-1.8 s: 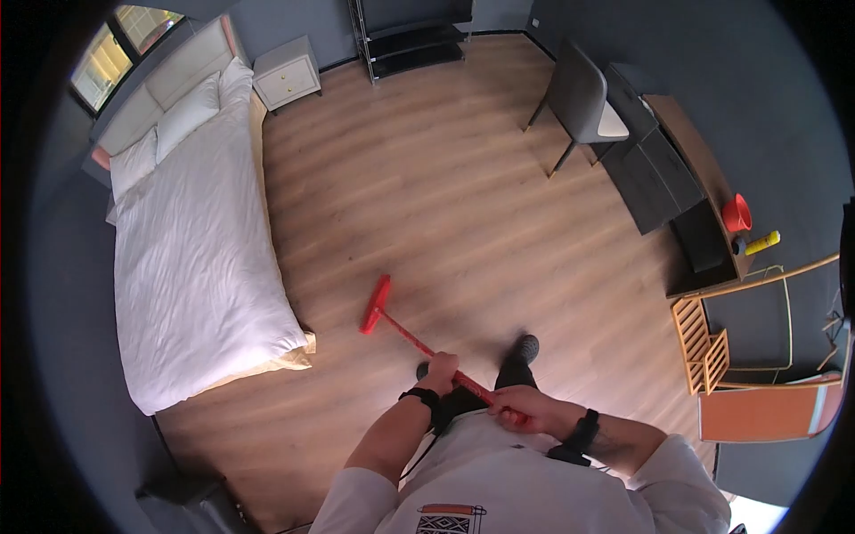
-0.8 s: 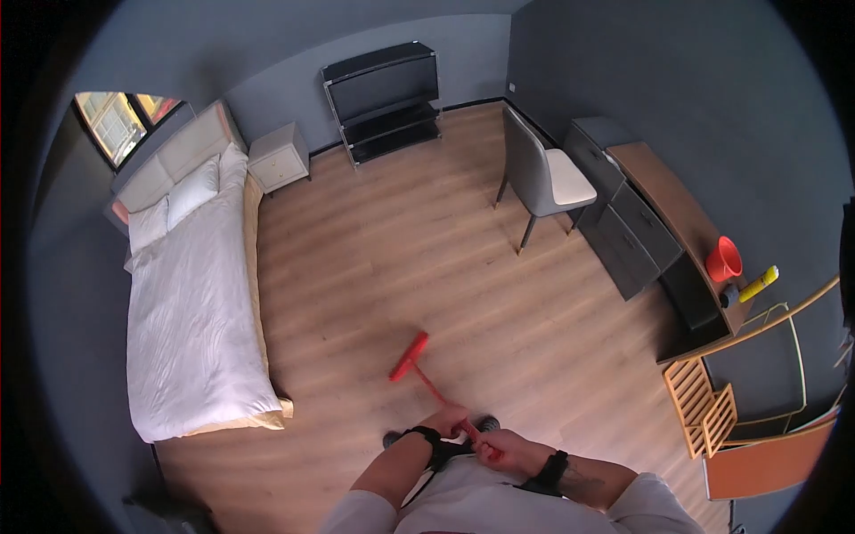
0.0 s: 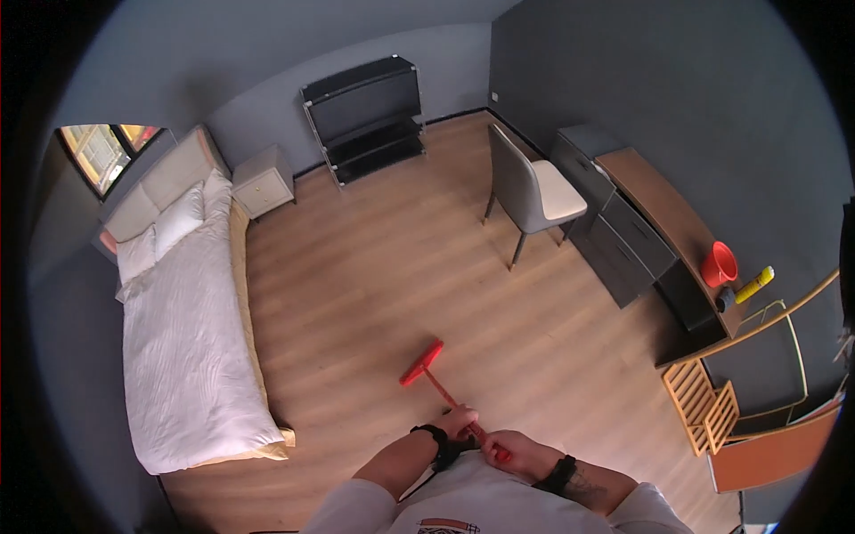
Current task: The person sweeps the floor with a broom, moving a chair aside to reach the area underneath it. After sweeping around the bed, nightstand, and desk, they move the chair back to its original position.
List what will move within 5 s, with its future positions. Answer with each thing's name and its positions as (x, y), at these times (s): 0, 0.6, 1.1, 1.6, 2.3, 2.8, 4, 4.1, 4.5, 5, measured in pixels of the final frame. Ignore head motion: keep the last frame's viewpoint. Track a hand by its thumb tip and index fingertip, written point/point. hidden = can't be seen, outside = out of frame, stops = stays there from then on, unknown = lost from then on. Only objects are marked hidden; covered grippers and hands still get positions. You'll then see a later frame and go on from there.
red broom: (445, 394) (465, 371) (483, 370) (488, 347) (583, 329) (617, 327) (617, 267) (610, 265) (633, 273) (644, 258)
left hand: (476, 423)/(474, 428) (493, 405)/(485, 405) (509, 411)/(507, 412) (518, 380)/(511, 379) (596, 363)/(594, 360) (625, 364)/(623, 363) (627, 306)/(624, 306) (620, 302)/(618, 303) (644, 313)/(642, 316) (651, 290)/(649, 288)
right hand: (487, 442)/(488, 441) (481, 424)/(480, 420) (504, 424)/(503, 419) (528, 404)/(524, 400) (636, 371)/(633, 367) (667, 361)/(664, 358) (662, 301)/(657, 298) (655, 300)/(650, 298) (678, 296)/(673, 294) (681, 286)/(676, 283)

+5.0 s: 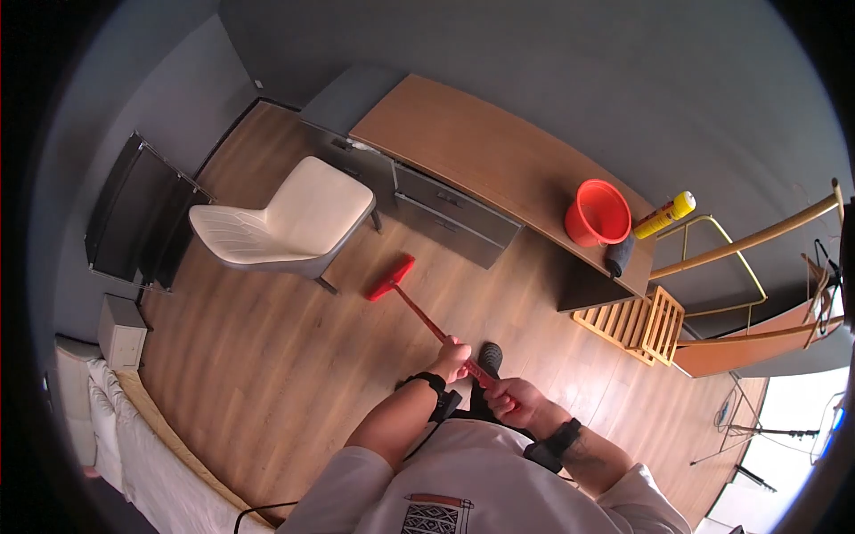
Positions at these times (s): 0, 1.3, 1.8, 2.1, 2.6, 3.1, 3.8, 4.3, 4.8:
red broom: (433, 328) (569, 328) (550, 387) (543, 432) (488, 433) (511, 460) (528, 447) (569, 397) (593, 335)
left hand: (470, 351)/(467, 345) (592, 355)/(589, 363) (571, 402)/(568, 406) (544, 415)/(539, 419) (509, 418)/(510, 421) (541, 446)/(541, 451) (557, 436)/(557, 443) (587, 408)/(585, 413) (617, 374)/(611, 369)
right hand: (495, 394)/(487, 385) (610, 374)/(609, 371) (587, 440)/(584, 435) (588, 465)/(589, 462) (559, 464)/(552, 461) (586, 491)/(583, 486) (594, 480)/(591, 475) (604, 407)/(599, 418) (574, 349)/(574, 351)

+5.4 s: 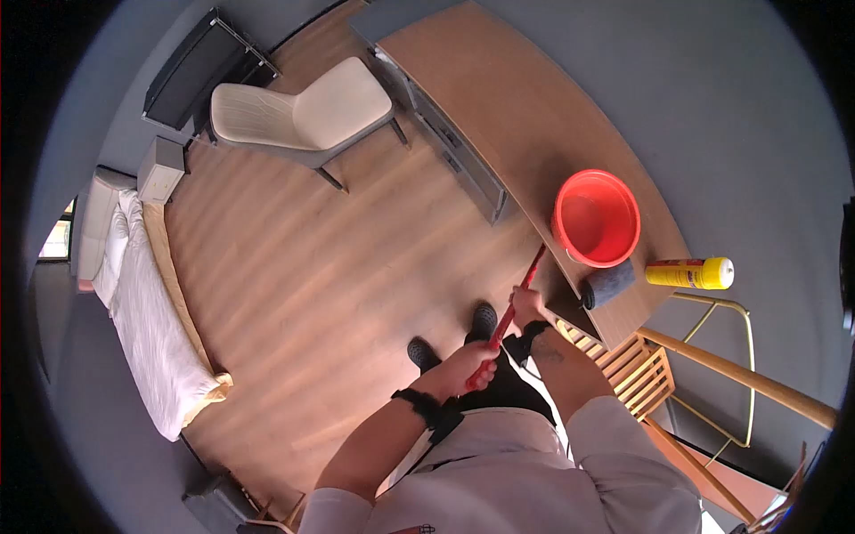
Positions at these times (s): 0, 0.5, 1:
red broom: (510, 312) (497, 303) (525, 301)
left hand: (500, 351)/(495, 354) (459, 370)/(467, 376) (480, 380)/(477, 376)
right hand: (512, 288)/(512, 291) (475, 345)/(482, 337) (497, 315)/(499, 315)

